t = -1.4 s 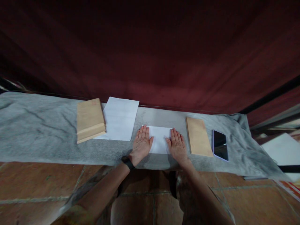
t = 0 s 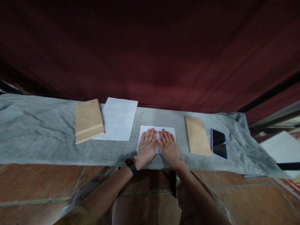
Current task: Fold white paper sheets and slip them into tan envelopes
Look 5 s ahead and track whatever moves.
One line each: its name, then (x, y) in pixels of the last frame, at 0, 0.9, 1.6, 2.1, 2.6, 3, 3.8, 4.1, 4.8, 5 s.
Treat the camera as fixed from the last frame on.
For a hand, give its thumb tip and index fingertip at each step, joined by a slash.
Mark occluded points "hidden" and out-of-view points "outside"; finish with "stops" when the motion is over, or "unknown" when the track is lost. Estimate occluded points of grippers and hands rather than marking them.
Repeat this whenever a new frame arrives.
left hand: (155, 142)/(156, 132) (154, 141)/(152, 131) (153, 139)/(149, 130) (157, 139)/(157, 130) (153, 137)/(151, 128) (150, 138)/(148, 128) (156, 140)/(157, 131) unknown
right hand: (160, 141)/(160, 133) (164, 141)/(168, 131) (168, 139)/(174, 130) (161, 139)/(162, 131) (163, 139)/(165, 130) (166, 139)/(169, 130) (158, 139)/(158, 132) stops

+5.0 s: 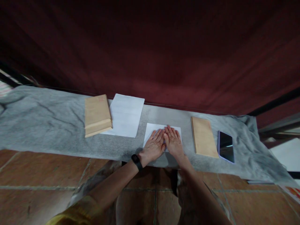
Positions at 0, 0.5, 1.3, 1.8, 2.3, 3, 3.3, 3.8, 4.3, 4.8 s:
left hand: (165, 144)/(166, 134) (169, 158)/(169, 144) (172, 175)/(171, 156) (166, 142)/(163, 130) (162, 140)/(158, 129) (161, 139)/(155, 128) stops
right hand: (165, 136)/(165, 129) (165, 136)/(165, 129) (162, 136)/(162, 128) (164, 137)/(163, 128) (165, 136)/(167, 128) (172, 137)/(176, 129) (174, 139)/(179, 130) (171, 139)/(176, 129) (166, 142)/(169, 132) (169, 141)/(172, 131)

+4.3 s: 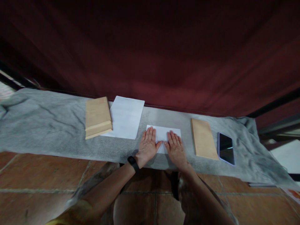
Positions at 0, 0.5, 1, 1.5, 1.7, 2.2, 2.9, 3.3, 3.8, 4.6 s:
left hand: (160, 142)/(154, 130) (160, 141)/(154, 130) (156, 140)/(152, 130) (156, 140)/(153, 129) (161, 145)/(160, 133) (160, 149)/(163, 137) (160, 144)/(156, 132) (157, 141)/(153, 130) (162, 141)/(161, 132) (162, 138)/(161, 129)
right hand: (166, 143)/(168, 134) (169, 143)/(172, 133) (171, 142)/(176, 133) (176, 140)/(181, 132) (171, 141)/(174, 131) (163, 147)/(164, 136) (168, 144)/(172, 134) (172, 142)/(178, 133) (167, 140)/(169, 131) (166, 137)/(168, 130)

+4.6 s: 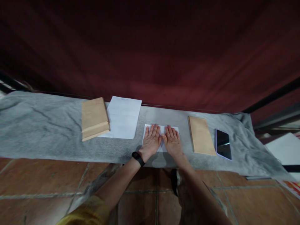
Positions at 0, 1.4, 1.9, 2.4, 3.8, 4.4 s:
right hand: (164, 136)/(166, 128) (177, 135)/(179, 134) (178, 134)/(176, 133) (178, 134)/(175, 134) (178, 134)/(180, 128) (163, 138)/(163, 130)

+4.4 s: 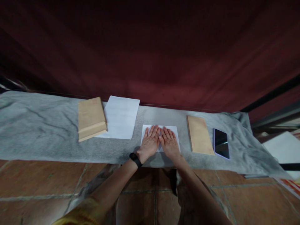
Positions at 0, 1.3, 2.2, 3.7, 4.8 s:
left hand: (158, 138)/(160, 130) (153, 147)/(150, 136) (155, 150)/(159, 138) (158, 144)/(160, 134) (155, 140)/(151, 129)
right hand: (161, 138)/(161, 130) (166, 137)/(170, 129) (159, 143)/(161, 135) (160, 141)/(160, 133) (168, 140)/(172, 131)

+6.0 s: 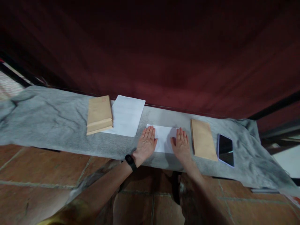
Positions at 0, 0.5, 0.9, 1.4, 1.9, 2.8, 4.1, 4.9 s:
left hand: (156, 139)/(155, 129) (162, 141)/(164, 133) (162, 138)/(163, 130) (160, 137)/(158, 128) (159, 136)/(156, 127) (156, 134)/(153, 126) (160, 137)/(159, 128) (156, 134)/(153, 126)
right hand: (173, 139)/(178, 129) (166, 139)/(165, 131) (165, 138)/(166, 130) (165, 138)/(168, 130) (166, 138)/(170, 130) (172, 139)/(174, 131) (166, 139)/(168, 131) (168, 139)/(171, 131)

